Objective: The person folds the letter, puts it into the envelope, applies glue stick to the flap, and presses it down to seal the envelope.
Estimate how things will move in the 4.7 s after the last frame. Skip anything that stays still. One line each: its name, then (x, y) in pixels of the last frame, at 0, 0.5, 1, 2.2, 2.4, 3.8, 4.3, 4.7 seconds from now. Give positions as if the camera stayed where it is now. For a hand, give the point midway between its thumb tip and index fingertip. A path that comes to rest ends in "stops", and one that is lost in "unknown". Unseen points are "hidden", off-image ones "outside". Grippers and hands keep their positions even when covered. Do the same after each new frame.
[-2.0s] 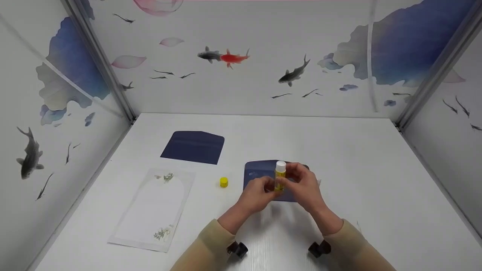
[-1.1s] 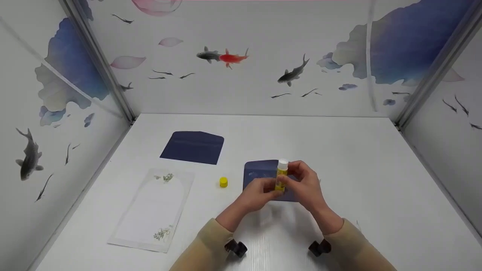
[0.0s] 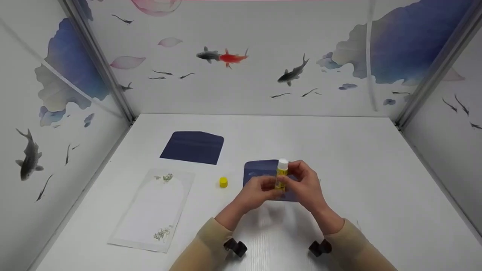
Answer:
left hand: (287, 187) (285, 189) (284, 190) (282, 191) (282, 191) (282, 189) (276, 195) (275, 201)

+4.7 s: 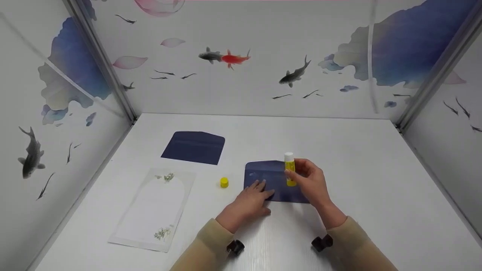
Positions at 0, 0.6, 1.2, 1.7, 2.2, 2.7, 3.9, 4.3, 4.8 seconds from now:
yellow glue stick: (290, 170) (290, 170) (285, 165) (263, 164) (252, 166) (254, 166) (268, 166) (275, 166) (286, 167)
right hand: (290, 167) (289, 168) (285, 164) (264, 165) (254, 167) (256, 166) (270, 168) (277, 168) (288, 169)

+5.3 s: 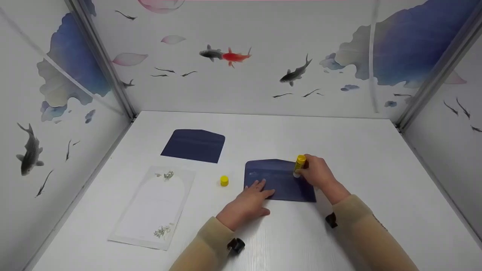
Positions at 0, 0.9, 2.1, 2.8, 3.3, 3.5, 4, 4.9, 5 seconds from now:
yellow glue stick: (299, 166) (309, 167) (296, 163) (287, 169) (283, 173) (282, 174) (285, 172) (281, 174) (281, 174)
right hand: (300, 168) (311, 170) (296, 162) (288, 167) (283, 169) stops

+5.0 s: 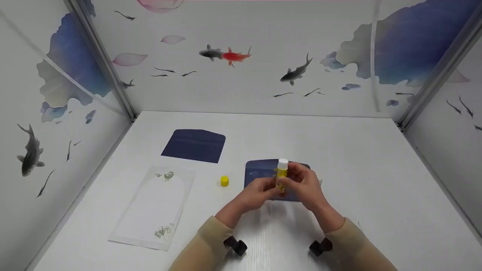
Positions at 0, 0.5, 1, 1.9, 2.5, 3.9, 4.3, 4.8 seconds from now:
yellow glue stick cap: (224, 181) (224, 181) (224, 181) (224, 181) hidden (254, 168) (263, 171) (268, 174)
left hand: (287, 187) (288, 187) (285, 187) (285, 186) (237, 173) (256, 165) (265, 167) (269, 170)

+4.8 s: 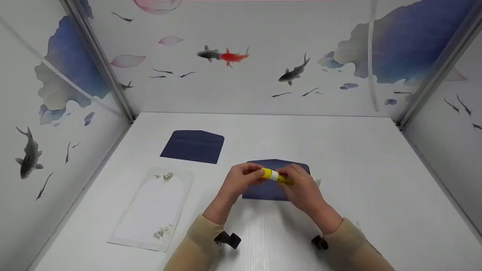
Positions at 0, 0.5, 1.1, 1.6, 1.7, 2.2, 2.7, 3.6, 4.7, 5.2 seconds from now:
yellow glue stick: (282, 178) (282, 180) (280, 182) (281, 182) (280, 181) (284, 177) (312, 166) (367, 167) (364, 170) (363, 170)
yellow glue stick cap: (267, 174) (267, 176) (271, 179) (273, 179) (272, 179) (274, 174) (303, 160) (361, 155) (360, 160) (359, 159)
left hand: (267, 170) (270, 173) (272, 177) (274, 177) (273, 176) (270, 172) (264, 186) (270, 206) (270, 205) unknown
right hand: (281, 179) (282, 179) (281, 180) (281, 180) (280, 180) (285, 178) (312, 167) (367, 165) (365, 169) (365, 168)

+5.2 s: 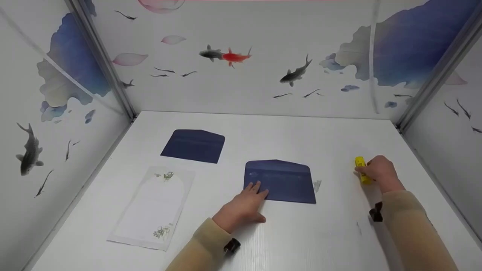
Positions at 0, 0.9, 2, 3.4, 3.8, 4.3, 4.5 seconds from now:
right hand: (365, 170) (366, 168) (303, 174) (301, 184) (286, 187) (292, 189) (298, 188)

